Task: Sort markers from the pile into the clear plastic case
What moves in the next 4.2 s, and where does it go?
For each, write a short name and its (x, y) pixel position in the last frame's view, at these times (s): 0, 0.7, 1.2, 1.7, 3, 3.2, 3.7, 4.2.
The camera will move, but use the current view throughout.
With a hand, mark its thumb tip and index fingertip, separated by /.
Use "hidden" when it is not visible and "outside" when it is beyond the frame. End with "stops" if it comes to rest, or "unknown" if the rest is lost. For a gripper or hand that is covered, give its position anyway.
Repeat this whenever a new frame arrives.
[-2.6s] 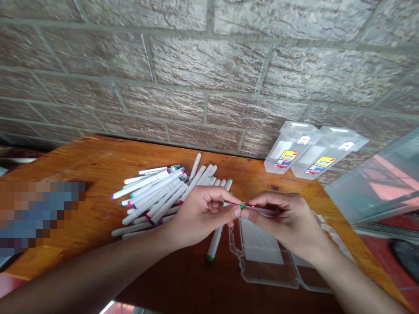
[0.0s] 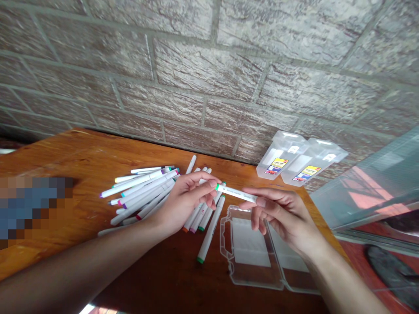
white marker with green band: (230, 191) (228, 191) (230, 191) (229, 189) (238, 185) (242, 185) stops
left hand: (220, 184)/(220, 187) (219, 183)/(220, 186) (221, 183)/(220, 187) (217, 180)/(219, 185) (217, 180)/(227, 179) (215, 183)/(228, 178) (218, 188)/(234, 183) (219, 185)/(230, 181)
right hand: (258, 202)/(245, 190) (260, 203)/(245, 188) (259, 196)/(246, 189) (259, 202)/(247, 186) (262, 184)/(255, 183) (265, 183)/(257, 181) (265, 183)/(258, 181) (265, 183)/(259, 184)

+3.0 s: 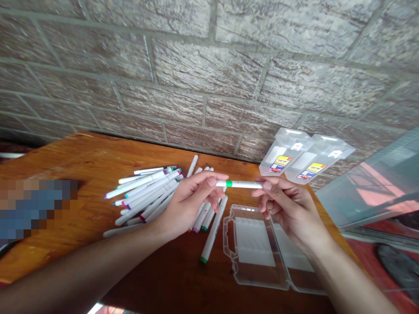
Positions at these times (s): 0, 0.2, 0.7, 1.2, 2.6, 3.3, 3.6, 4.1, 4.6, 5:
white marker with green band: (240, 184) (244, 184) (247, 186) (243, 186) (241, 202) (245, 206) (243, 202) (239, 193) (235, 188) (235, 188)
left hand: (218, 180)/(228, 178) (217, 183)/(230, 178) (219, 187)/(236, 182) (221, 185)/(232, 181) (233, 202)/(232, 201) (233, 207)/(235, 208) (231, 199)/(232, 200) (227, 189)/(229, 190) (224, 184)/(226, 187) (222, 181)/(225, 185)
right hand: (265, 183)/(257, 182) (268, 182)/(260, 180) (267, 181)/(260, 180) (268, 182)/(261, 183) (241, 209)/(243, 204) (236, 213)/(238, 209) (241, 207)/(240, 202) (251, 197)/(249, 193) (264, 190)/(257, 185) (269, 190)/(258, 184)

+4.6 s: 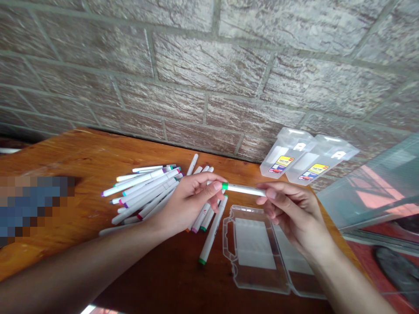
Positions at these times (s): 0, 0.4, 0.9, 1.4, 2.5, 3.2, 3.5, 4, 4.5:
white marker with green band: (236, 188) (237, 188) (238, 187) (241, 185) (252, 187) (251, 188) (251, 185) (244, 187) (240, 190)
left hand: (225, 184)/(227, 187) (223, 181)/(226, 185) (216, 178)/(225, 181) (219, 178)/(228, 178) (231, 196)/(241, 182) (225, 184)/(237, 182) (228, 190)/(234, 180) (227, 186)/(229, 182) (229, 190)/(226, 188)
right hand: (267, 190)/(259, 186) (271, 191)/(260, 185) (275, 189)/(263, 183) (271, 185)/(265, 183) (273, 181)/(270, 180) (274, 181)/(269, 181) (278, 181)/(274, 182) (275, 184)/(271, 187) (264, 191)/(262, 191)

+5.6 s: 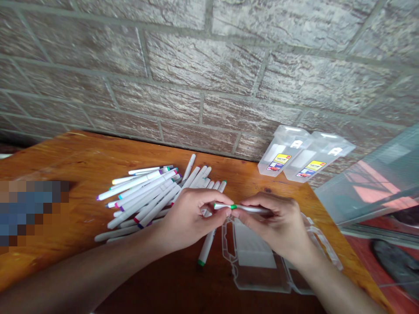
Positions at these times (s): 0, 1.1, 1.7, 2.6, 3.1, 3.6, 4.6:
white marker with green band: (244, 208) (238, 201) (232, 192) (230, 189) (234, 188) (243, 185) (244, 187)
left hand: (230, 209)/(233, 210) (230, 201)/(227, 200) (220, 185)/(219, 189) (218, 182)/(218, 189) (222, 183)/(222, 187) (217, 185)/(228, 179) (223, 188)/(230, 181)
right hand: (236, 214)/(238, 212) (242, 207)/(240, 200) (257, 197)/(251, 189) (268, 194)/(254, 184) (266, 189)/(258, 182) (269, 182)/(263, 180) (269, 182)/(264, 181)

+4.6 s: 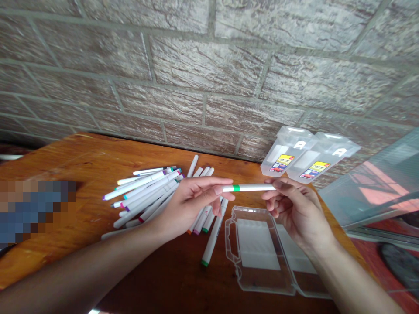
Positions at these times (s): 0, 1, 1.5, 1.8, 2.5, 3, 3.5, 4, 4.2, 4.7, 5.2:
white marker with green band: (247, 188) (246, 207) (246, 208) (245, 207) (241, 197) (238, 190) (237, 188) (237, 188) (238, 187) (246, 184) (252, 186)
left hand: (226, 189)/(234, 182) (236, 207)/(235, 207) (234, 210)/(237, 211) (234, 208)/(235, 209) (231, 196)/(229, 196) (230, 189)/(228, 189) (227, 187)/(226, 187) (225, 184)/(226, 185) (222, 182)/(226, 183) (219, 183)/(231, 180) (225, 191)/(239, 178)
right hand: (272, 183)/(267, 182) (241, 212)/(242, 206) (239, 214)/(240, 209) (239, 212)/(239, 207) (246, 202)/(244, 197) (256, 193)/(250, 186) (269, 188)/(256, 182) (271, 185)/(257, 181) (271, 185)/(259, 181) (276, 179)/(266, 178) (276, 179)/(267, 179)

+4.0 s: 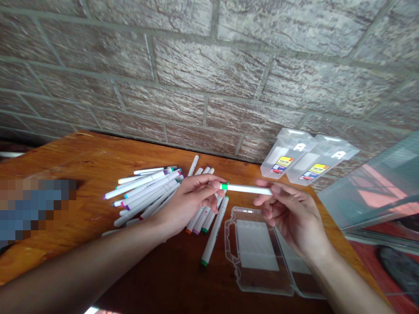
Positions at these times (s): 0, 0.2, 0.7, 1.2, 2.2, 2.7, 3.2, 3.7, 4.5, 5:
white marker with green band: (237, 188) (238, 188) (246, 185) (252, 187) (245, 187) (242, 191) (242, 197) (246, 211) (242, 204) (240, 201)
left hand: (225, 184)/(226, 186) (222, 183)/(226, 184) (219, 183)/(232, 180) (225, 192)/(239, 179) (226, 186)/(230, 184) (233, 192)/(228, 191) (233, 198)/(228, 196) (236, 211)/(233, 212) (234, 200)/(231, 200) (232, 196)/(229, 196)
right hand: (271, 186)/(257, 182) (271, 187)/(259, 182) (276, 180)/(266, 179) (275, 181)/(267, 180) (271, 185)/(268, 187) (268, 186)/(264, 190) (247, 202)/(250, 197) (239, 215)/(240, 212) (239, 211)/(240, 206) (246, 204)/(245, 202)

